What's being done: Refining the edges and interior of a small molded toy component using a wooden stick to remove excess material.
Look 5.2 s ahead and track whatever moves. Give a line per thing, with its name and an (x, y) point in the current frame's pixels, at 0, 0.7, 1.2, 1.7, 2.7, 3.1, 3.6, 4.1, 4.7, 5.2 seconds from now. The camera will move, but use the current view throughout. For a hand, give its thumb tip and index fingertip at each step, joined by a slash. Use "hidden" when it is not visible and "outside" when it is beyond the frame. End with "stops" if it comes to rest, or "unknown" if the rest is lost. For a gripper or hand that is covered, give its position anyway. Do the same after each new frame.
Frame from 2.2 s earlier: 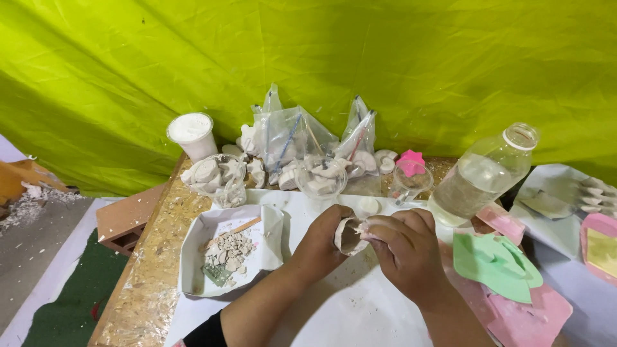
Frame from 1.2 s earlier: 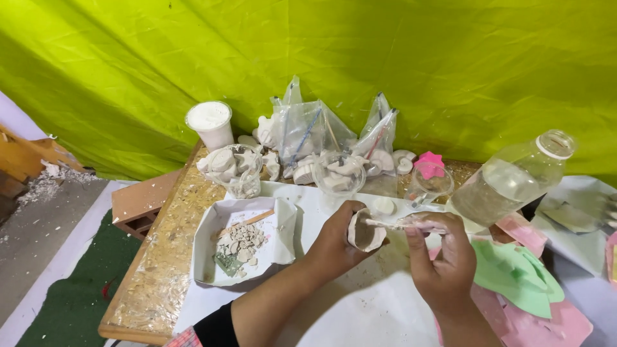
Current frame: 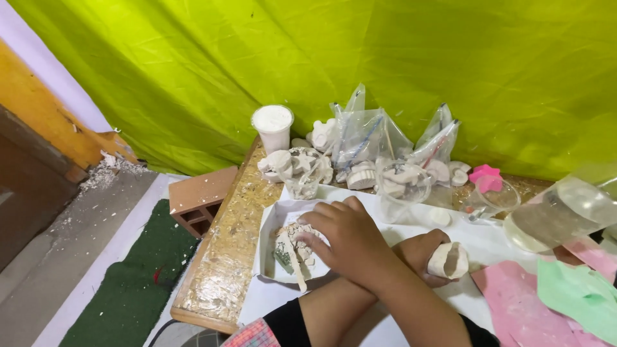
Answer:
small plaster-coated cup mold: (448, 261) (448, 255) (441, 243) (433, 231) (435, 234) (434, 241) (436, 244) (440, 251) (433, 245) (433, 243)
orange-brown wooden craft stick: (307, 222) (295, 220) (384, 215) (493, 233) (460, 240) (455, 247) (476, 255) (470, 251) (460, 246) (454, 249)
left hand: (451, 282)/(446, 248) (452, 270)/(446, 237) (451, 255)/(442, 232) (452, 243)/(435, 221) (445, 247)/(440, 226) (453, 254)/(443, 231) (455, 255)/(444, 231) (449, 254)/(446, 235) (446, 249)/(438, 226) (442, 245)/(435, 220)
right hand: (304, 241)/(304, 226) (324, 226)/(325, 230) (406, 233)/(405, 221) (513, 247)/(519, 242) (469, 246)/(466, 239) (464, 255)/(457, 248) (484, 261)/(480, 250) (473, 254)/(470, 248) (471, 256)/(466, 250) (469, 255)/(464, 252)

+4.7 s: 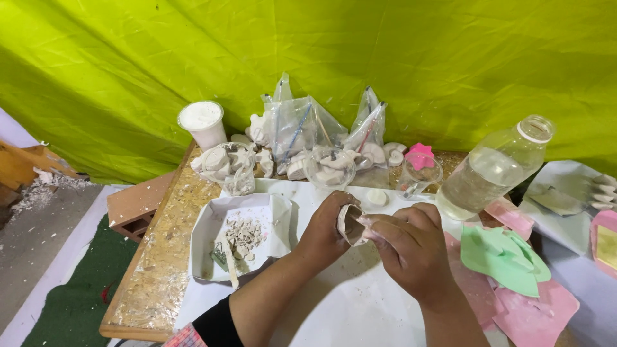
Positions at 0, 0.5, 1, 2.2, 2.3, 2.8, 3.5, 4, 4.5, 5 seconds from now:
orange-brown wooden craft stick: (362, 223) (357, 226) (381, 208) (384, 224) (385, 226) (377, 240) (379, 234) (383, 237) (381, 242) (393, 231)
left hand: (365, 226)/(355, 205) (362, 223)/(351, 199) (379, 236)/(367, 214) (362, 221)/(361, 207) (364, 224)/(368, 211) (370, 236)/(358, 215) (371, 234)/(358, 210) (377, 244)/(362, 215) (363, 230)/(356, 208) (371, 234)/(364, 212)
right hand: (374, 231)/(371, 226) (372, 230)/(369, 228) (465, 185)/(527, 173) (385, 229)/(386, 219) (385, 230)/(387, 222) (375, 240)/(371, 234) (384, 230)/(375, 232) (384, 236)/(382, 236) (381, 238)/(377, 237) (392, 230)/(392, 230)

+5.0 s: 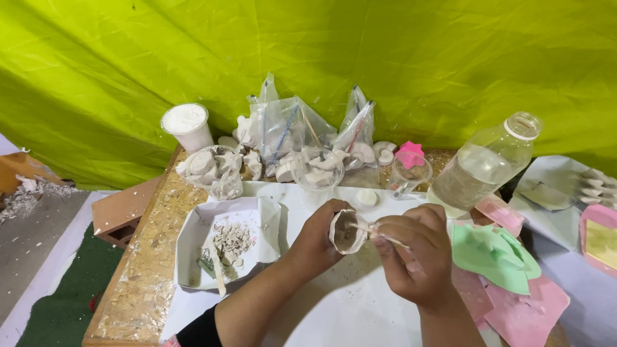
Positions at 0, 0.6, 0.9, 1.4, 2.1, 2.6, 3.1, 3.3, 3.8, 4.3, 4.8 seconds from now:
small plaster-coated cup mold: (347, 231) (344, 227) (345, 232) (343, 233) (325, 224) (332, 229) (332, 231) (335, 234) (331, 227) (329, 227) (321, 225)
orange-brown wooden craft stick: (380, 235) (373, 239) (374, 242) (366, 249) (360, 240) (349, 236) (344, 236) (346, 241) (352, 232) (358, 235) (362, 249)
left hand: (360, 237)/(352, 214) (348, 229)/(343, 216) (346, 233)/(344, 210) (351, 235)/(346, 206) (332, 218)/(314, 197) (336, 222)/(326, 200) (346, 230)/(335, 201) (352, 236)/(338, 202) (347, 224)/(327, 197) (341, 221)/(324, 200) (337, 221)/(306, 199)
right hand: (378, 234)/(379, 234) (374, 234)/(371, 237) (373, 239)/(370, 239) (363, 243)/(360, 246) (360, 243)/(360, 237) (363, 245)/(358, 245) (365, 246)/(352, 249) (365, 247)/(354, 250) (367, 243)/(362, 243) (363, 244)/(365, 242) (356, 248)/(357, 249)

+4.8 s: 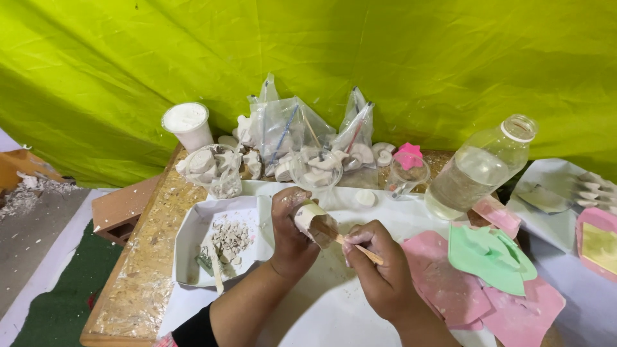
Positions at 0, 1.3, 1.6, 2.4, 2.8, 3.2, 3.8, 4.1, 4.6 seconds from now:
small plaster-coated cup mold: (316, 225) (342, 219) (348, 221) (340, 216) (340, 213) (336, 219) (328, 221) stops
orange-brown wooden craft stick: (357, 248) (296, 247) (236, 237) (257, 249) (255, 240) (259, 244) (367, 258) (369, 260) (349, 246)
left hand: (333, 221)/(302, 198) (344, 229)/(337, 201) (344, 236)/(345, 206) (337, 232)/(335, 206) (327, 230)/(329, 207) (327, 223)/(333, 201) (344, 231)/(334, 200) (343, 226)/(334, 201) (337, 226)/(334, 212)
right hand: (350, 247)/(352, 248) (314, 276)/(312, 268) (266, 269)/(246, 257) (289, 269)/(262, 264) (276, 263)/(261, 255) (282, 266)/(265, 261) (369, 263)/(372, 264) (368, 271)/(367, 270) (347, 250)/(342, 241)

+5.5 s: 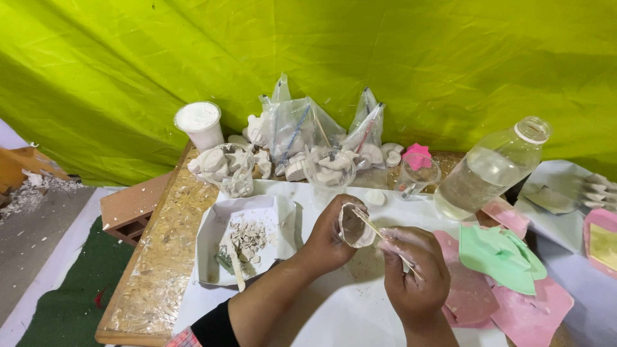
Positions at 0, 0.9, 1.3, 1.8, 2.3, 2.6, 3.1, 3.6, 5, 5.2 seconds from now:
small plaster-coated cup mold: (356, 225) (354, 228) (358, 228) (359, 232) (359, 236) (362, 237) (360, 236) (361, 235) (370, 228) (371, 230)
orange-brown wooden craft stick: (386, 240) (374, 242) (378, 248) (376, 245) (379, 254) (390, 249) (393, 256) (395, 252) (325, 261) (280, 248)
left hand: (366, 224)/(363, 213) (366, 231)/(367, 217) (369, 233)/(367, 220) (374, 235)/(371, 217) (377, 242)/(370, 219) (372, 234)/(372, 217) (368, 229)/(367, 212) (367, 227)/(364, 208) (370, 238)/(371, 211) (363, 239)/(367, 216)
right hand: (386, 247)/(389, 242) (374, 243)/(368, 242) (368, 247)/(373, 246) (374, 247)/(380, 246) (372, 253)/(377, 252) (385, 250)/(393, 251) (383, 253)/(392, 254) (389, 254)/(400, 253) (331, 280)/(345, 271) (297, 270)/(294, 266)

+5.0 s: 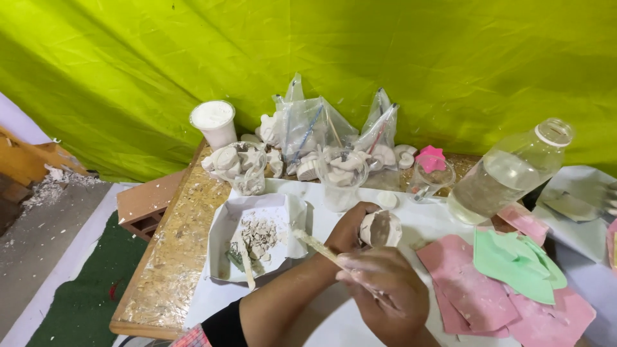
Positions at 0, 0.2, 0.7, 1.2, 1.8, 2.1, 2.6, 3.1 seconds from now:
small plaster-coated cup mold: (381, 229) (381, 231) (377, 226) (375, 210) (368, 215) (369, 219) (372, 220) (379, 215)
orange-brown wooden craft stick: (335, 259) (290, 245) (291, 233) (308, 226) (417, 199) (468, 196) (392, 205) (395, 195)
clear plastic water bottle: (505, 174) (505, 174) (505, 174) (505, 174) (505, 174) (505, 174) (505, 174) (518, 170)
left hand: (381, 239)/(382, 212) (374, 240)/(378, 217) (365, 237)/(362, 205) (370, 237)/(372, 221) (374, 230)/(372, 207) (384, 233)/(374, 210) (392, 237)/(378, 219) (390, 234)/(384, 205)
right hand: (341, 279)/(356, 269) (308, 267)/(305, 263) (310, 239)/(308, 254) (332, 233)/(327, 245) (427, 200)/(457, 193) (467, 189)/(505, 173) (502, 172)/(576, 170) (480, 170)/(536, 166)

